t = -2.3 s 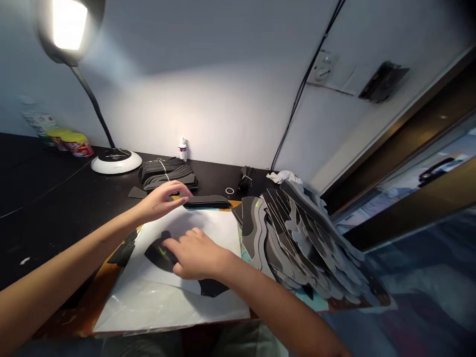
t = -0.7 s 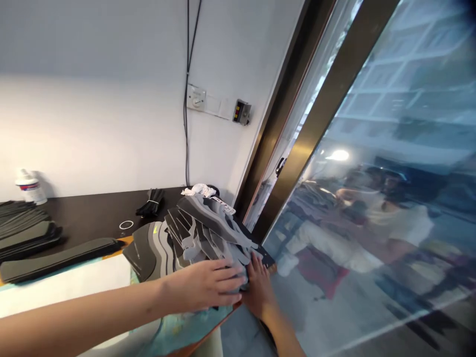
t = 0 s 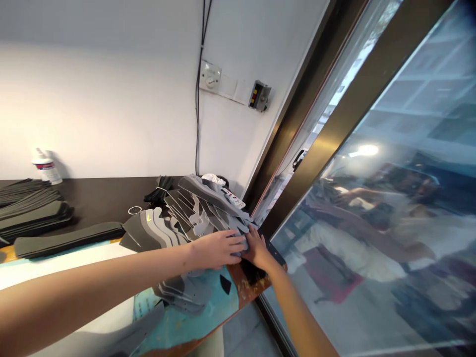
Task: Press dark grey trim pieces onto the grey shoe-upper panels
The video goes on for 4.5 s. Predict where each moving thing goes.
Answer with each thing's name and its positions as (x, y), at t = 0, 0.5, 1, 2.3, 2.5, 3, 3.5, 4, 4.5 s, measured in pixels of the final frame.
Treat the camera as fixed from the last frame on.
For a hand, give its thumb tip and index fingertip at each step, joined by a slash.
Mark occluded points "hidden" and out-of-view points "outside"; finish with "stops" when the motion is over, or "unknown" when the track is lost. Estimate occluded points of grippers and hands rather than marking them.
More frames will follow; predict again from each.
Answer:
small stack of grey shoe panels: (160, 238) (160, 238) (172, 253) (178, 248) (178, 246) (160, 242) stops
left hand: (221, 269)/(238, 260) (218, 252)/(233, 245) (151, 236)/(167, 221) (150, 259)/(170, 247) (143, 242)/(165, 243) (32, 249)/(54, 237) outside outside/(12, 250) outside/(25, 255)
right hand: (242, 256)/(239, 233) (234, 243)/(233, 222) (220, 283)/(229, 251) (201, 289)/(200, 290) (213, 277)/(206, 283) (101, 306)/(97, 307) (133, 252)/(116, 253) (118, 258)/(102, 259) (110, 264)/(92, 272)

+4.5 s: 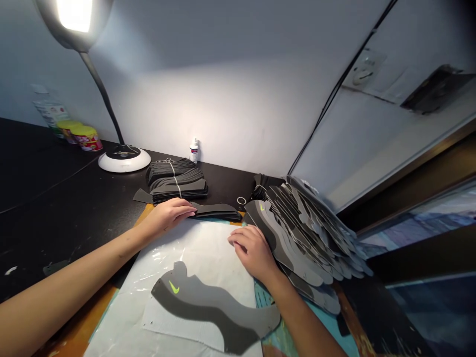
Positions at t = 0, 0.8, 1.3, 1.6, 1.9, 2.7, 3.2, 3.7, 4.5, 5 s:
dark grey curved trim piece: (214, 208) (211, 234) (216, 242) (212, 255) (211, 255) (216, 247) (221, 242) (221, 242) (218, 244) (230, 238)
left hand: (192, 213)/(196, 212) (189, 243)/(201, 244) (193, 257)/(213, 248) (193, 249)/(215, 246) (182, 246)/(214, 241) (189, 241)/(213, 243) (196, 235)/(212, 237) (193, 236)/(216, 234) (197, 235)/(212, 234) (199, 285)/(200, 263)
right hand: (238, 242)/(228, 243) (228, 249)/(227, 225) (241, 240)/(236, 239) (239, 260)/(237, 254) (232, 266)/(228, 257) (231, 253)/(231, 250) (232, 250)/(229, 245) (229, 250)/(228, 245) (224, 253)/(223, 244) (234, 244)/(233, 246)

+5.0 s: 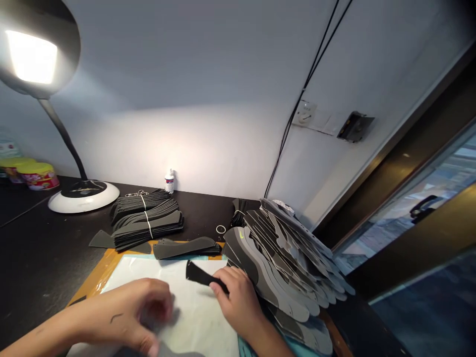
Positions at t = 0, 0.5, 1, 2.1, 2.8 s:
grey shoe-upper panel with green logo: (178, 354) outside (178, 331) (197, 278) (191, 275)
dark grey curved trim piece: (208, 279) (216, 278) (224, 268) (266, 258) (199, 285)
left hand: outside/(169, 323) outside/(141, 340) (148, 313)/(141, 305) (169, 279)/(173, 277) (158, 312)/(165, 303)
right hand: (213, 287)/(212, 289) (218, 280)/(216, 284) (223, 273)/(216, 272) (257, 253)/(255, 249) (172, 296)/(166, 299)

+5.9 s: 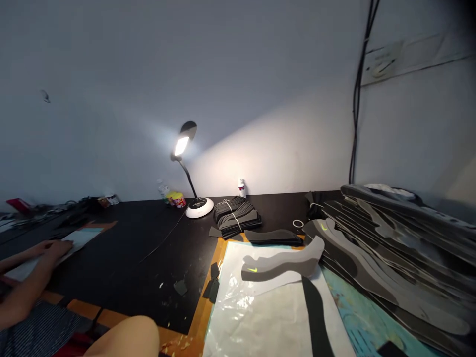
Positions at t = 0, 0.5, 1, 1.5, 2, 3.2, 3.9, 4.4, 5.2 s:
dark grey curved trim piece: (315, 314) (315, 314) (319, 352) (288, 286) (278, 277) (278, 288) stops

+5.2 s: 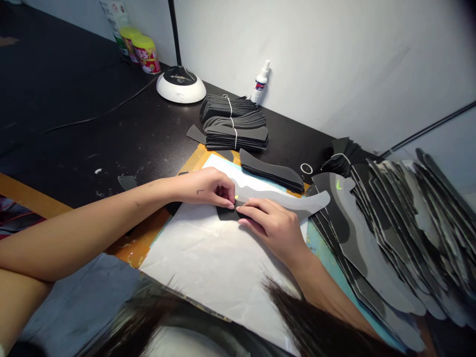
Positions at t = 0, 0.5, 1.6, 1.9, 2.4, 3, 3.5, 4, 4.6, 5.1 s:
left hand: (234, 208)/(231, 206) (233, 208)/(232, 206) (233, 208)/(233, 209) (234, 208)/(234, 209) (233, 200)/(232, 202) (224, 201)/(224, 202) (224, 207)/(224, 202) (227, 222)/(224, 220) (228, 219)/(229, 226) (228, 219)/(227, 225)
right hand: (240, 219)/(238, 211) (240, 219)/(238, 212) (241, 219)/(238, 211) (241, 219)/(238, 211) (240, 218)/(238, 212) (241, 218)/(237, 212) (240, 218)/(237, 212) (241, 218)/(237, 211) (246, 215)/(242, 208) (251, 211)/(248, 212)

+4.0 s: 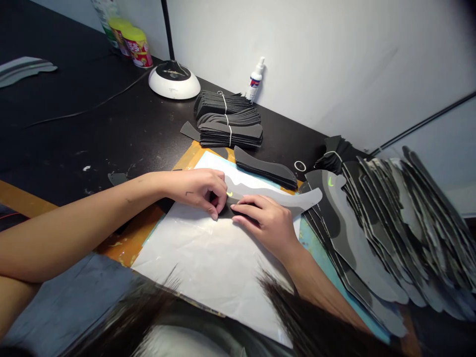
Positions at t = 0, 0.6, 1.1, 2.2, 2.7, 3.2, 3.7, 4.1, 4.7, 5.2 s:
dark grey curved trim piece: (242, 213) (248, 211) (248, 210) (245, 211) (247, 212) (252, 213) (254, 212) (258, 212) stops
left hand: (221, 219)/(219, 217) (222, 217)/(223, 223) (222, 216)/(221, 222) (222, 216)/(236, 219) (233, 223)/(253, 214) (233, 228)/(261, 216) (222, 271)/(261, 212) (224, 275)/(263, 214) (222, 271)/(261, 212) (224, 269)/(264, 213)
right hand: (235, 215)/(231, 208) (240, 212)/(236, 205) (245, 209)/(242, 209) (253, 204)/(258, 207) (254, 205)/(261, 208) (254, 205)/(261, 209) stops

